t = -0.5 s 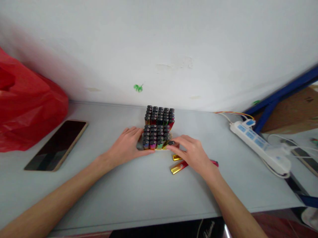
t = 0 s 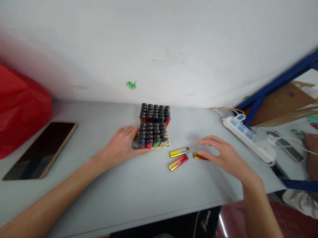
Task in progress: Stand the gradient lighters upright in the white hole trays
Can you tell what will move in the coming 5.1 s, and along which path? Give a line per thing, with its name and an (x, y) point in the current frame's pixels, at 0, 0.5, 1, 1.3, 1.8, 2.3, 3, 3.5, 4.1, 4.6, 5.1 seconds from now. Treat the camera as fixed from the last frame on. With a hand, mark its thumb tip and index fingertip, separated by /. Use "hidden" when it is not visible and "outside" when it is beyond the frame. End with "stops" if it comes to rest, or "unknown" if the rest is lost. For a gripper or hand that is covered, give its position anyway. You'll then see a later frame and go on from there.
red-gold gradient lighter: (202, 157) (197, 139) (181, 122) (189, 124) (186, 127) (183, 122) (165, 131) stops
yellow-silver gradient lighter: (179, 152) (179, 152) (179, 152) (179, 152) (179, 152) (179, 152) (179, 152) (178, 152) (182, 133) stops
white hole tray partly filled with lighters: (154, 138) (149, 141) stops
left hand: (150, 149)/(139, 141) (145, 152)/(134, 142) stops
right hand: (198, 150)/(196, 146) (194, 140)/(194, 134) (178, 118)/(173, 125) (177, 120)/(185, 133) (176, 125)/(184, 135) (175, 124)/(175, 129) (163, 134)/(164, 138) (181, 152)/(181, 147) (185, 132)/(184, 130) (179, 126)/(176, 123) (177, 126)/(173, 129)

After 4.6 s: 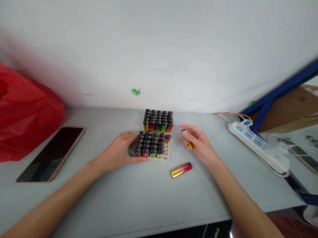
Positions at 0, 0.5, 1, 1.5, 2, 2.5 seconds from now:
yellow-silver gradient lighter: (188, 139) (186, 140) (187, 139) (186, 139) (184, 136) (172, 139)
right hand: (183, 131)/(180, 128) (180, 131)/(176, 134) (178, 137)/(188, 146) (178, 136)/(188, 146) (177, 135)/(180, 142) (171, 139)/(174, 145)

